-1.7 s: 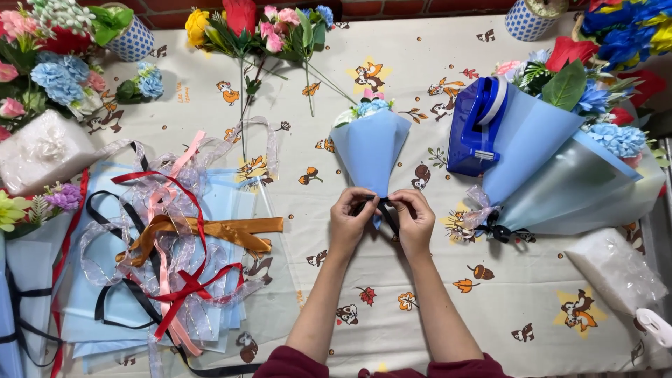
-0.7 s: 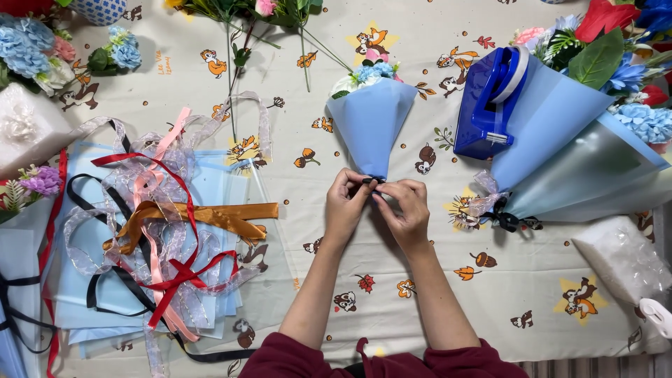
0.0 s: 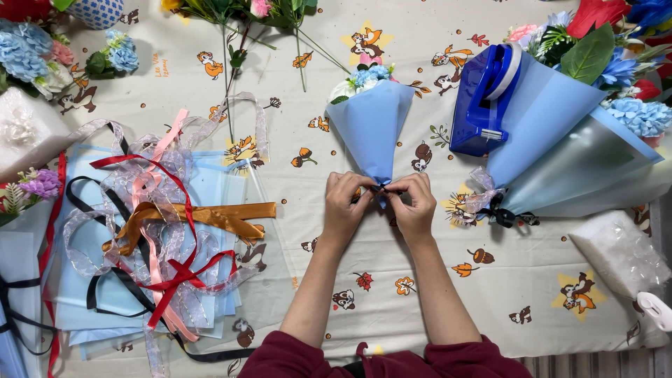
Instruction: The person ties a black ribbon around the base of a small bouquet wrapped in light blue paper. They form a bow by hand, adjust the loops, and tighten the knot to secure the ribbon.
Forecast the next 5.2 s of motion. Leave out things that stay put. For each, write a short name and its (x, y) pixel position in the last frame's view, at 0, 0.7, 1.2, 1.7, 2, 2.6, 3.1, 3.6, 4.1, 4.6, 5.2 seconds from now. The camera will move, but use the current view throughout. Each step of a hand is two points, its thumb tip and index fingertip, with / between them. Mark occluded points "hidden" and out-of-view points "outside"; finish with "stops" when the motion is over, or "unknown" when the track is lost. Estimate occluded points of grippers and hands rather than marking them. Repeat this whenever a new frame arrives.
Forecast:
black ribbon: (380, 189) (377, 189) (375, 189) (385, 190) (387, 188) (390, 184) (397, 186) (398, 184) (379, 182) (387, 179) (386, 182)
left hand: (378, 186)/(376, 185) (378, 186)/(377, 184) (379, 187)/(375, 185) (390, 201)/(389, 194) (389, 193)/(382, 192) (384, 186)/(374, 189) (378, 194)/(370, 198) (373, 199)/(368, 201) (335, 182)/(348, 174) (381, 184)/(379, 180) (380, 183)/(377, 180)
right hand: (383, 184)/(387, 187) (378, 188)/(383, 188) (378, 187)/(380, 184) (394, 184)/(394, 189) (393, 183)/(392, 191) (389, 186)/(395, 167) (414, 170)/(415, 177) (418, 168)/(419, 174) (407, 173)/(413, 176) (399, 180)/(401, 171) (392, 190)/(397, 172)

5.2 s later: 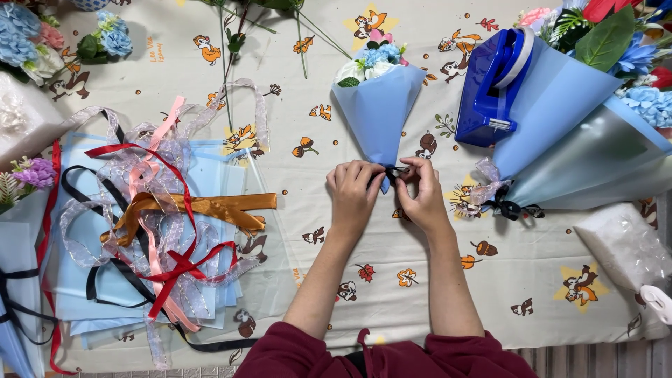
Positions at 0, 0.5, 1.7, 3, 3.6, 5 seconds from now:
black ribbon: (391, 172) (385, 172) (378, 173) (376, 173) (382, 178) (379, 185)
left hand: (384, 174)/(381, 171) (365, 186)/(362, 180) (376, 179)/(368, 155) (365, 176)/(357, 161) (377, 176)/(376, 168) (373, 168)/(373, 182)
right hand: (397, 181)/(402, 162) (401, 167)/(400, 166) (382, 173)/(386, 173) (384, 173)/(386, 174) (391, 171)/(393, 174) (389, 177)/(389, 184)

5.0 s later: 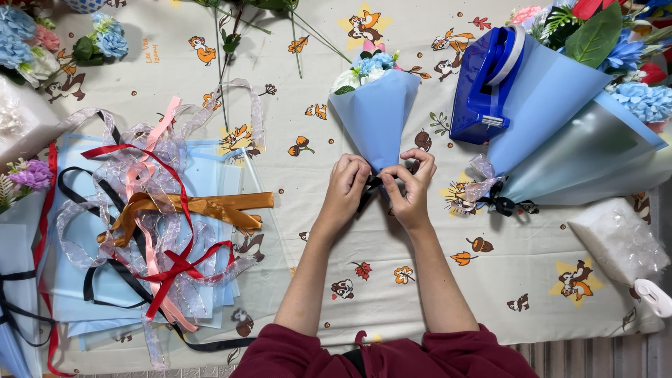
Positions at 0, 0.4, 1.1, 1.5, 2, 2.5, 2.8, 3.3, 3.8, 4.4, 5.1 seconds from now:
black ribbon: (374, 182) (374, 182) (386, 177) (388, 180) (389, 177) (388, 177) (386, 179) (391, 175) (388, 176) (390, 183) (392, 179)
left hand: (367, 165)/(367, 179) (368, 166)/(370, 176) (387, 186)/(379, 176) (382, 185)/(381, 178) (382, 185)/(386, 179) (382, 185)/(380, 178) (387, 185)/(387, 176) (385, 178)/(384, 176) (383, 176)/(385, 172) (385, 183)/(385, 183) (390, 186)/(387, 181)
right hand: (383, 173)/(383, 180) (384, 173)/(384, 181) (406, 167)/(405, 164) (413, 169)/(406, 167) (401, 176)/(403, 164) (400, 177)/(400, 172) (390, 182)/(394, 175) (394, 176)/(402, 167) (393, 175)/(393, 175) (401, 169)/(396, 178) (398, 179)/(400, 176)

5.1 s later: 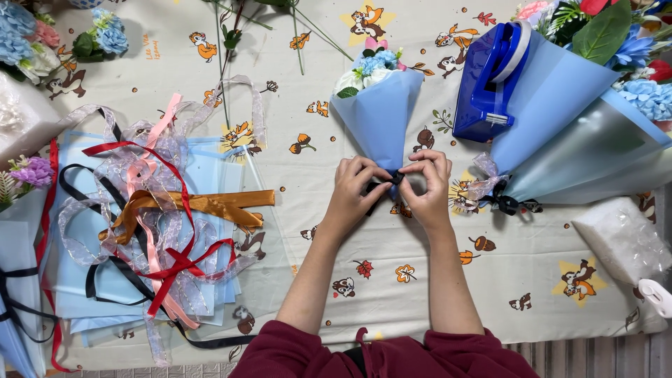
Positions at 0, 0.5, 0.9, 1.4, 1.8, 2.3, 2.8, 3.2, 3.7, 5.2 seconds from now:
left hand: (392, 184)/(388, 179) (379, 176)/(380, 179) (382, 178)/(385, 173) (398, 186)/(396, 179) (396, 203)/(385, 186) (371, 173)/(374, 168) (366, 170)/(366, 167) (372, 171)/(369, 171) (385, 179)/(374, 176) (384, 174)/(378, 173)
right hand: (400, 177)/(403, 174) (390, 183)/(401, 190) (397, 178)/(392, 176) (414, 174)/(416, 179) (434, 182)/(428, 158) (413, 164)/(412, 160) (399, 180)/(402, 176) (397, 185)/(404, 182) (398, 189)/(402, 188) (406, 167)/(412, 164)

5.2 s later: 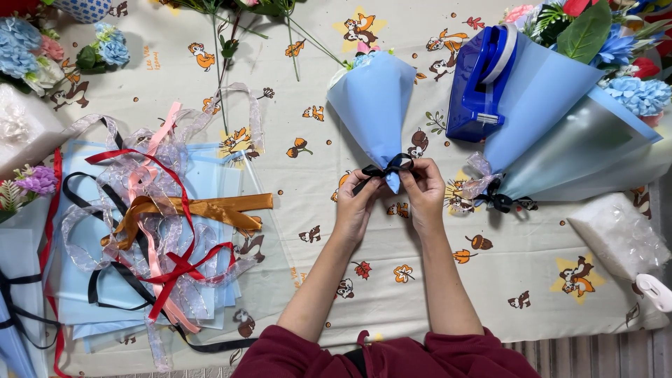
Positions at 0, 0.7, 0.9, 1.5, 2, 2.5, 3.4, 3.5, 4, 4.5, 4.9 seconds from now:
small bouquet in light blue paper: (373, 108) (371, 111) (369, 111) (368, 111) (368, 108) (373, 106) (370, 110) (367, 110) (365, 103) (367, 96) (376, 94)
black ribbon: (388, 169) (384, 172) (381, 171) (378, 171) (381, 169) (392, 165) (384, 174) (381, 173) (372, 164) (393, 177) (409, 167)
left hand: (379, 177)/(373, 177) (378, 180)/(366, 172) (376, 180)/(370, 175) (376, 180)/(372, 178) (377, 180)/(375, 175) (380, 187)/(378, 176) (386, 193)/(380, 192) (390, 195)/(387, 193) (382, 179)/(381, 170) (375, 159)/(380, 167) (387, 156)/(394, 160)
right hand: (400, 169)/(406, 167) (395, 173)/(401, 172) (390, 174)/(395, 173) (388, 176)/(389, 172) (395, 174)/(394, 170) (407, 170)/(404, 169) (393, 174)/(393, 170) (389, 177)/(389, 171) (388, 173)/(388, 169) (390, 174)/(389, 175) (408, 168)/(410, 164)

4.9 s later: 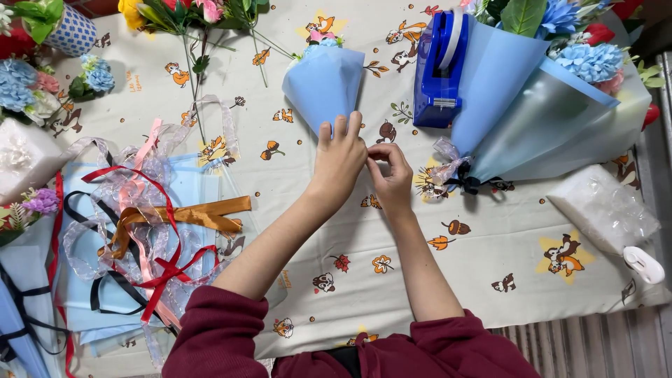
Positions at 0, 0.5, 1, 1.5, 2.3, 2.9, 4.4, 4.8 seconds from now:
black ribbon: (370, 155) (374, 149) (379, 144) (356, 154) (348, 157) stops
left hand: (348, 147)/(353, 149) (363, 148)/(362, 146) (363, 146)/(365, 145) (320, 146)/(324, 146) (332, 156)/(330, 154) (334, 167)/(332, 154) (342, 159)/(339, 155) (331, 155)/(333, 151)
right hand: (369, 156)/(369, 152) (378, 150)/(383, 142) (386, 146)/(392, 136) (376, 149)/(376, 141) (364, 159)/(368, 159) (349, 158)/(353, 141) (348, 159)/(347, 161) (351, 158)/(350, 159)

